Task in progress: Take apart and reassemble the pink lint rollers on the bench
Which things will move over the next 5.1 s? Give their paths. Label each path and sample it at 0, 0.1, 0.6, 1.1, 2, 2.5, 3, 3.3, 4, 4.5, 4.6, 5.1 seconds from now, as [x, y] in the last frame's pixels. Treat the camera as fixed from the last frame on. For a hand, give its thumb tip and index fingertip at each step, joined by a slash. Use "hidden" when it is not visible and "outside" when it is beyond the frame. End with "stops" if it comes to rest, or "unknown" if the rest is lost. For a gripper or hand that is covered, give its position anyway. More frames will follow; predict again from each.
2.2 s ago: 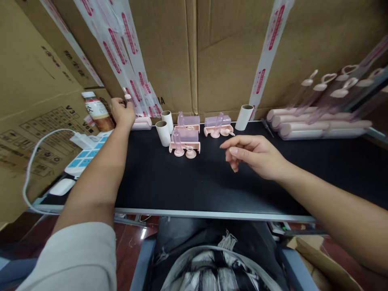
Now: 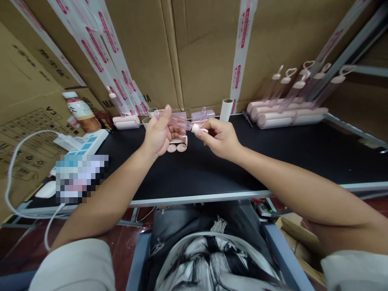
translucent pink handle tube: [181, 124] [182, 124] [187, 128] [190, 128] [190, 131] [182, 139] [180, 133] [175, 130] [189, 138] [198, 132] [197, 135] [197, 147]
pink heart-loop handle cap: [198, 129] [198, 129] [197, 131] [198, 130] [199, 133] [199, 139] [200, 133] [199, 130] [207, 149] [218, 152] [222, 154] hidden
left hand: [172, 100]/[182, 117] [180, 106]/[183, 120] [184, 116]/[185, 125] [188, 118]/[187, 124] [190, 123]/[188, 128] [194, 129]/[191, 133] [192, 126]/[192, 125] [193, 126]/[186, 127] [211, 147]/[198, 144] [191, 143]/[191, 142] [184, 142]/[185, 143] [177, 141]/[178, 138]
right hand: [194, 132]/[205, 138] [194, 133]/[205, 138] [192, 134]/[199, 143] [195, 133]/[199, 143] [196, 137]/[205, 146] [193, 144]/[205, 149] [194, 143]/[199, 142] [193, 138]/[198, 135] [196, 136]/[190, 124] [198, 137]/[195, 135] [197, 140]/[194, 136] [199, 152]/[193, 145]

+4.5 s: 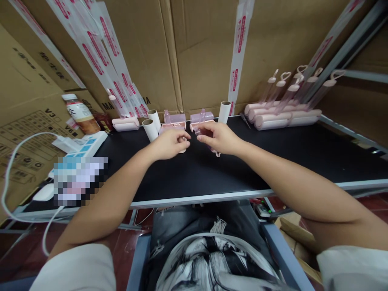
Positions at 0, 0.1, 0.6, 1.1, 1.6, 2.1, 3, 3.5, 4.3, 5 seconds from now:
translucent pink handle tube: [198, 133] [197, 136] [198, 147] [203, 150] stops
white adhesive roll: [150, 130] [150, 130] [150, 130] [154, 132] [153, 133] [185, 127] [203, 117] [193, 136] [195, 130] [195, 134]
round pink end cap: [182, 150] [182, 150] [182, 150] [182, 150] [182, 150] [182, 150] [183, 150] [171, 127] [183, 121] [189, 125]
left hand: [191, 144]/[191, 143] [183, 143]/[184, 144] [177, 142]/[178, 139] [153, 118]/[151, 116] [154, 130]/[149, 123] [184, 123]/[169, 108] [184, 155]/[180, 156] [175, 121]/[172, 120] [186, 124]/[178, 122] [191, 131]/[184, 124]
right hand: [197, 138]/[195, 136] [197, 142]/[194, 137] [198, 153]/[193, 146] [203, 155]/[197, 149] [200, 157]/[193, 146] [195, 140]/[191, 122] [198, 129]/[199, 113] [194, 146]/[188, 131] [195, 142]/[191, 127] [193, 148]/[190, 117]

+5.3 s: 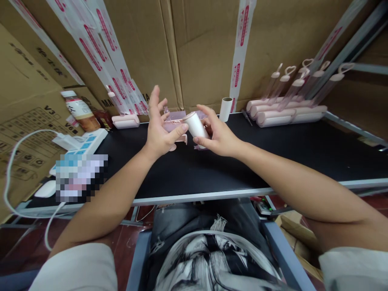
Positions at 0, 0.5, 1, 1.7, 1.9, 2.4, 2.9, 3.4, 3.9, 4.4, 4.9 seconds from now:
white adhesive roll: [196, 127] [203, 124] [203, 125] [208, 118] [206, 118] [195, 129] [191, 134] [191, 137] [196, 126] [169, 113] [163, 111]
round pink end cap: [190, 116] [200, 106] [203, 107] hidden hidden hidden hidden hidden hidden hidden hidden
round pink end cap: [173, 148] [173, 148] [176, 143] [181, 137] [181, 139] [177, 134] [173, 133] [185, 125] [191, 113] [156, 98] hidden
pink roller frame: [182, 139] [182, 139] [182, 139] [182, 139] [182, 139] [182, 139] [182, 139] [182, 139] [182, 139] [182, 139] [174, 144]
left hand: [188, 134]/[162, 88] [175, 129]/[175, 132] [176, 151]/[172, 155] [188, 144]/[187, 138] [194, 125]/[188, 132] [174, 106]/[192, 129] [174, 104]/[190, 119] [165, 117]/[170, 94] [190, 135]/[191, 111] [165, 104]/[158, 98] [161, 99]/[152, 93]
right hand: [192, 141]/[194, 106] [196, 134]/[200, 101] [194, 136]/[202, 104] [202, 124]/[213, 99] [203, 123]/[215, 99] [193, 138]/[201, 116] [191, 143]/[197, 130] [187, 152]/[184, 124] [188, 144]/[192, 116] [188, 139]/[186, 123] [190, 151]/[186, 144]

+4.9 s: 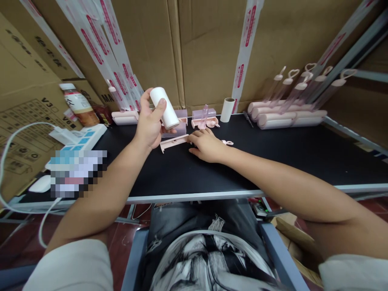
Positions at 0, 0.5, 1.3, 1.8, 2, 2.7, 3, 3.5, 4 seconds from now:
white adhesive roll: [165, 108] [177, 118] [187, 130] [189, 135] [189, 135] [190, 137] [191, 137] [191, 140] [192, 141]
pink roller frame: [175, 142] [188, 149] [196, 152] [201, 150] [203, 149] [207, 146] [206, 147] [204, 148] [203, 148]
left hand: [165, 95]/[155, 89] [184, 113]/[177, 96] [192, 122]/[191, 113] [196, 128]/[196, 119] [197, 129]/[197, 120] [199, 135]/[192, 121] [199, 136]/[194, 121] [199, 137]/[194, 124] [199, 137]/[196, 126]
right hand: [191, 150]/[187, 143] [195, 135]/[192, 136] [197, 126]/[198, 135] [199, 119]/[203, 125] [199, 118]/[204, 124] [201, 115]/[197, 128] [201, 115]/[199, 128] [199, 117]/[198, 130] [200, 115]/[196, 125]

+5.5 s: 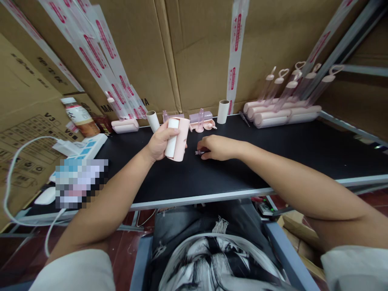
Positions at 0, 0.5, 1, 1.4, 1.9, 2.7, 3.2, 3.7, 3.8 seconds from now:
translucent pink handle tube: [199, 152] [190, 143] [192, 144] [195, 145] [200, 142] hidden hidden hidden hidden
white adhesive roll: [172, 137] [173, 138] [176, 140] [179, 142] [183, 137] [188, 123] [188, 127] [187, 131] [187, 131]
pink roller frame: [182, 139] [182, 140] [185, 141] [189, 144] [193, 138] [197, 126] [197, 128] [196, 132] [196, 132]
translucent pink roller cover: [165, 132] [165, 132] [165, 132] [165, 132] [168, 133] [170, 133] [170, 126] stops
left hand: [181, 132]/[181, 124] [183, 133]/[181, 123] [189, 135]/[183, 124] [192, 138]/[185, 127] [180, 118]/[184, 118] [173, 137]/[173, 128] [174, 131]/[170, 120] [176, 129]/[173, 119] [177, 130]/[174, 118]
right hand: [203, 158]/[198, 153] [192, 148]/[187, 146] [193, 148]/[188, 150] [191, 150]/[193, 154] [194, 146]/[198, 147] [194, 135]/[197, 136] [196, 137]/[199, 138] [196, 139]/[201, 141] [196, 140]/[201, 141]

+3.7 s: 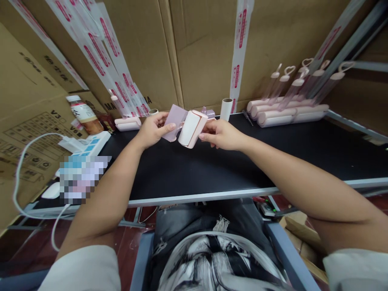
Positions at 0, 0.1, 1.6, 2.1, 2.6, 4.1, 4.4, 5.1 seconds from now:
translucent pink handle tube: hidden hidden [212, 147] [206, 135] [116, 101] [146, 108] hidden hidden
pink heart-loop handle cap: hidden hidden [228, 156] [226, 139] [112, 84] [142, 95] hidden hidden
white adhesive roll: [190, 129] [189, 129] [189, 131] [153, 129] [127, 127] [153, 125] hidden hidden
pink roller frame: [199, 130] [198, 130] [196, 135] [193, 129] [126, 119] [153, 120] hidden hidden
translucent pink roller cover: [174, 123] [175, 124] [186, 131] [152, 128] [127, 126] [153, 124] hidden hidden
white adhesive roll: [153, 112] [153, 112] [153, 112] [153, 112] [153, 112] [186, 135] [200, 136] [201, 138]
left hand: [178, 127]/[175, 116] [179, 128]/[177, 116] [190, 131]/[190, 123] [191, 140]/[200, 123] [124, 127]/[117, 111] [148, 112]/[147, 108] unknown
right hand: [199, 137]/[203, 140] [198, 138]/[203, 140] [193, 139]/[200, 143] [196, 127]/[194, 138] [190, 136]/[192, 141] [191, 131]/[192, 128] [201, 137]/[199, 128] [197, 143]/[194, 127]

